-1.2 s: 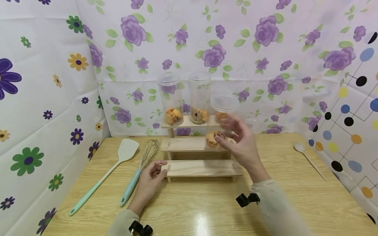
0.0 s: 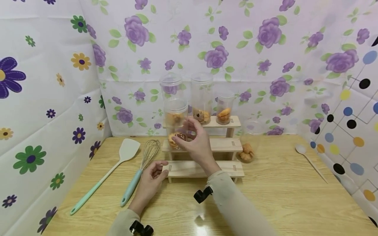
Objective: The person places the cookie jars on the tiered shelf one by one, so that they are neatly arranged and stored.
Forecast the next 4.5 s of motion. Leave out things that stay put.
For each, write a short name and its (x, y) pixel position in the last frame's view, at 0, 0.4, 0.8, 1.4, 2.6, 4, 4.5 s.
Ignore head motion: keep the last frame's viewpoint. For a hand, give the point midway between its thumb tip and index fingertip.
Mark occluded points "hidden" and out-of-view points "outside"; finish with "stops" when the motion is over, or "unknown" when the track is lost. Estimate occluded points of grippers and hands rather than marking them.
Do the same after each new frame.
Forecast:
right hand: (176, 128) (173, 129) (173, 128) (180, 126) (248, 122) (251, 139) (245, 142)

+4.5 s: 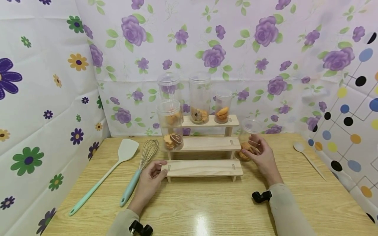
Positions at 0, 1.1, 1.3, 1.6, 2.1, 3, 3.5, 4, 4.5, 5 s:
clear jar with round golden cookies: (249, 140) (251, 138) (257, 133) (264, 128) (263, 119) (217, 124) (201, 124) stops
right hand: (243, 141) (246, 140) (251, 137) (256, 131) (254, 125) (214, 130) (199, 129) (197, 129) (197, 130) (206, 128)

